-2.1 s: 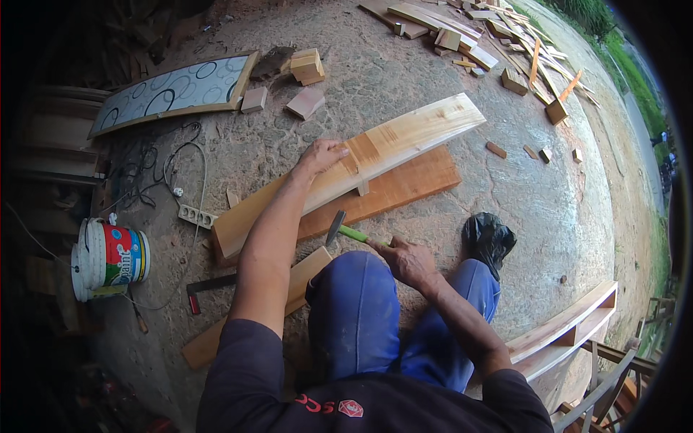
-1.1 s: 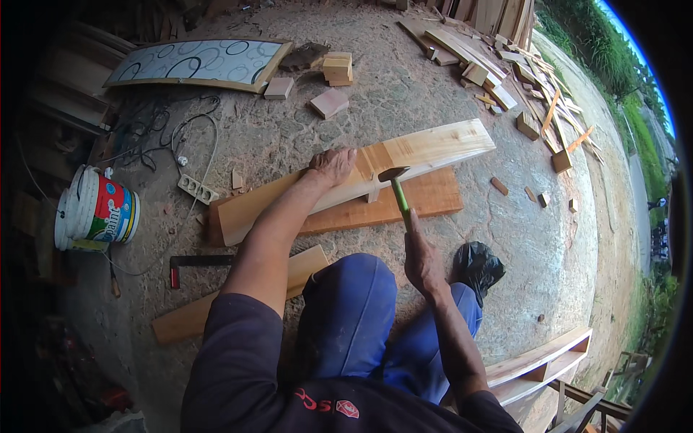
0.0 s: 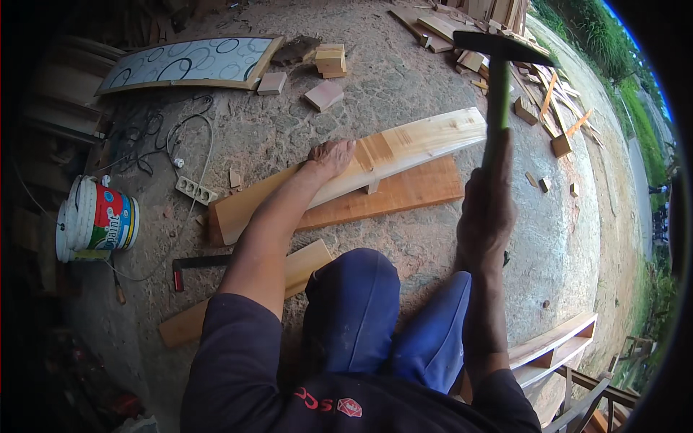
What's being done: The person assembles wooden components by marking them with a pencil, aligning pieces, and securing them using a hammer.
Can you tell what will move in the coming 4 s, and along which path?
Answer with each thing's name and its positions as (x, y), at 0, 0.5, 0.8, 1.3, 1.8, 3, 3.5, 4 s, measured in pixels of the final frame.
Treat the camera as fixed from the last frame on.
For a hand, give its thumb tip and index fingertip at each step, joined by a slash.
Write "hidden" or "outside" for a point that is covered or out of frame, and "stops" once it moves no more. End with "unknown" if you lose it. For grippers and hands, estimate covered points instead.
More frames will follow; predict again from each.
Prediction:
green-handled hammer: (499, 97) (575, 75) (394, 179) (400, 180) (395, 159) (428, 246) (418, 253) (416, 250)
long pale wooden plank: (355, 166) (355, 166) (355, 166) (355, 166) (355, 166) (371, 158) (369, 157) (319, 89)
left hand: (354, 144)/(347, 149) (358, 141)/(349, 148) (360, 128)/(350, 135) (365, 138)/(358, 141) (347, 143)/(339, 156) (359, 163)/(342, 164) (375, 131)/(376, 138) (269, 65)/(272, 72)
right hand: (477, 175)/(510, 132) (476, 173)/(516, 127) (407, 224)/(407, 190) (420, 228)/(418, 193) (416, 204)/(413, 170) (415, 267)/(427, 256) (402, 270)/(418, 262) (397, 268)/(417, 261)

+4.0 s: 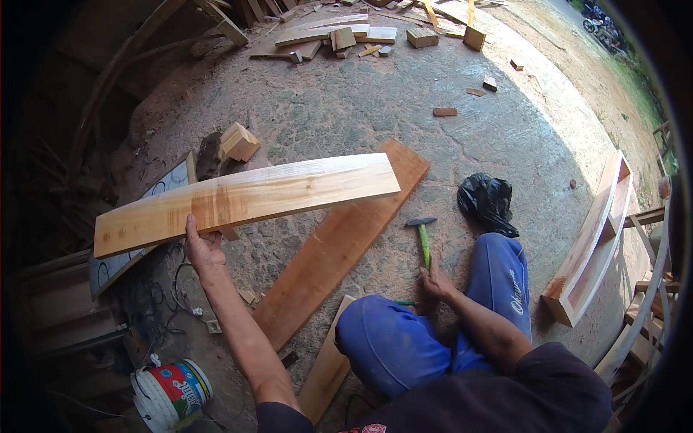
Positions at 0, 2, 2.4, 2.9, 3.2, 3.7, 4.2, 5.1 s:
green-handled hammer: (424, 242) (429, 258) stops
long pale wooden plank: (238, 199) (293, 258) (311, 265) (271, 273) (263, 272) (271, 272) (323, 263) (321, 217)
pinkish square wood block: (253, 181) (253, 181) (253, 181) (243, 186) (199, 191) (205, 194) (242, 147) (462, 195)
pinkish square wood block: (210, 202) (210, 202) (210, 202) (210, 202) (210, 202) (207, 199) (235, 157) (485, 255)
left hand: (188, 216)/(196, 213) (280, 286)/(277, 284) (294, 276)/(288, 276) (286, 278)/(282, 278) (283, 274)/(282, 275) (287, 275)/(289, 277) (289, 281)/(286, 282) (360, 259)/(357, 250)
right hand: (421, 269)/(432, 249) (428, 222)/(425, 209) (273, 174)/(272, 161) (253, 195)/(240, 171) (208, 202)/(201, 182) (214, 211)/(208, 196) (254, 152)/(248, 142) (465, 219)/(466, 200)

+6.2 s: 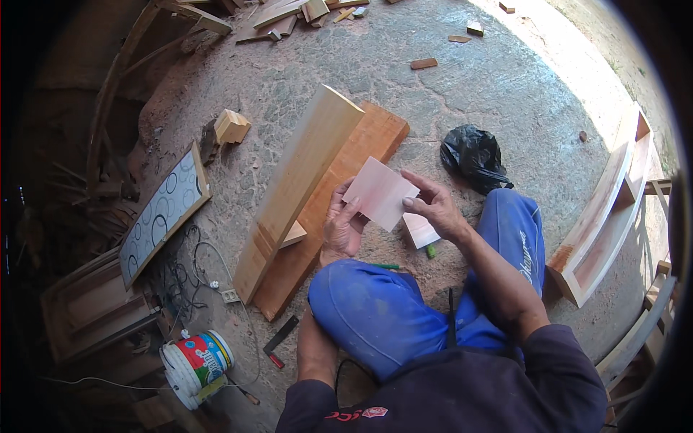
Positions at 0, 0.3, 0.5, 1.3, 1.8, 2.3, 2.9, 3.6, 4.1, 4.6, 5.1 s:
pinkish square wood block: (380, 194) (382, 196) (379, 192) (384, 198) (389, 192) (386, 194) (371, 114) (383, 123) stops
left hand: (359, 199)/(355, 179) (363, 201)/(356, 180) (357, 196)/(353, 178) (371, 209)/(375, 197) (373, 204)/(380, 186) (381, 205)/(380, 187) (364, 138)/(330, 94) (380, 130)/(349, 97) stops
right hand: (403, 204)/(400, 174) (403, 205)/(398, 181) (402, 206)/(397, 184) (398, 211)/(403, 180) (401, 207)/(401, 179) (398, 206)/(398, 189) (372, 134)/(375, 109) (377, 127)/(374, 111) (372, 128)/(369, 110) (371, 129)/(370, 112) (373, 134)/(371, 115)

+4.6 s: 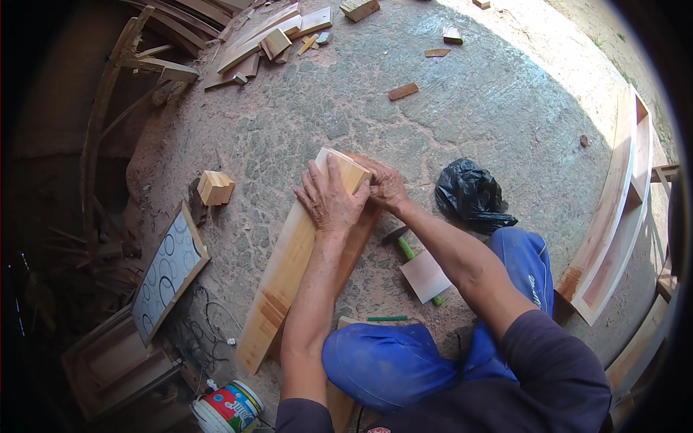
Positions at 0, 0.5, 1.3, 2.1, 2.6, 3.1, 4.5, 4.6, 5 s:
long pale wooden plank: (292, 255) (293, 255) (294, 255) (294, 255) (292, 259) (295, 245) (279, 279) stops
pinkish square wood block: (426, 276) (426, 276) (426, 276) (426, 276) (426, 276) (426, 276) (426, 276) (426, 276) (416, 304)
left hand: (364, 183)/(329, 155) (364, 185)/(328, 157) (364, 187)/(329, 157) (365, 185)/(331, 156) (363, 180)/(332, 155) (334, 170)/(327, 159) (351, 170)/(352, 165) stops
right hand: (358, 182)/(354, 162) (361, 185)/(354, 165) (360, 187)/(353, 163) (362, 185)/(354, 163) (473, 191)/(468, 187) (470, 201)/(470, 196) (351, 162)/(352, 159) (345, 171)/(344, 169) (419, 287)/(418, 270)

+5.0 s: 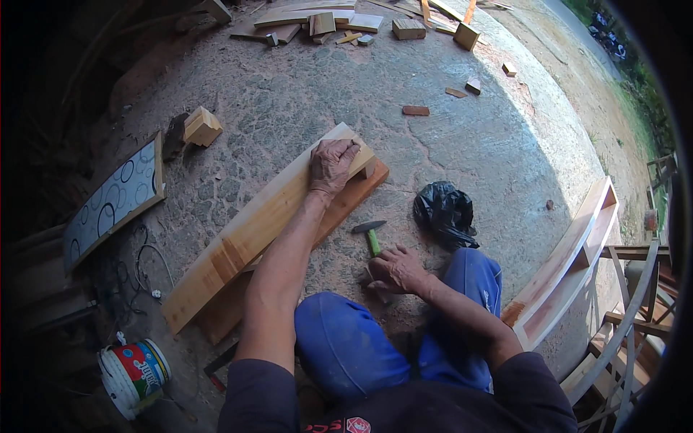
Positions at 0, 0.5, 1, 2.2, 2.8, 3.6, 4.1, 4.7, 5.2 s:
green-handled hammer: (375, 245) (374, 239) (407, 218) (383, 154) (398, 112) (384, 148) (409, 185) (399, 172) (398, 162)
pinkish square wood block: (383, 287) (414, 290) stops
left hand: (357, 148)/(353, 148) (361, 147)/(356, 144) (357, 149)/(351, 146) (361, 150)/(357, 145) (359, 168)/(357, 149) (331, 144)/(330, 133) (364, 170)/(342, 130) (357, 169)/(338, 130) (342, 144)/(323, 133)
right hand: (375, 281)/(378, 266) (376, 258)/(377, 248) (399, 241)/(403, 219) (416, 196)/(401, 156) (419, 183)/(422, 135) (420, 192)/(409, 154) (409, 214)/(420, 183) (403, 201)/(401, 177) (402, 192)/(408, 165)

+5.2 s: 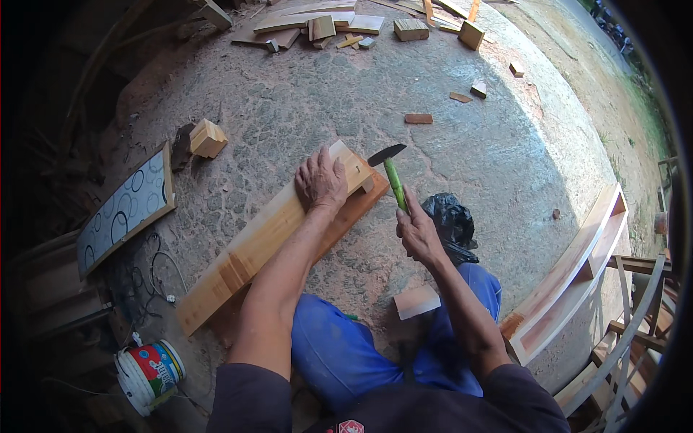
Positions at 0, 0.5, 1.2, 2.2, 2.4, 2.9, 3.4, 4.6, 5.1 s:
green-handled hammer: (395, 182) (402, 198) (410, 196) (393, 190) (393, 195) (397, 199) (385, 150) (395, 163) (387, 178)
left hand: (342, 160)/(323, 149) (351, 147)/(338, 156) (348, 147)/(336, 152) (347, 148)/(336, 154) (348, 147)/(336, 152) (347, 146)/(335, 153) (344, 145)/(334, 152) (331, 193)/(320, 163) (336, 193)/(325, 161)
right hand: (400, 211)/(406, 182) (405, 234)/(412, 212) (418, 236)/(421, 203) (423, 172)/(417, 178) (425, 175)/(415, 181) (434, 203)/(425, 198) (373, 175)/(379, 187) (391, 194)/(392, 190) (419, 222)/(402, 185)

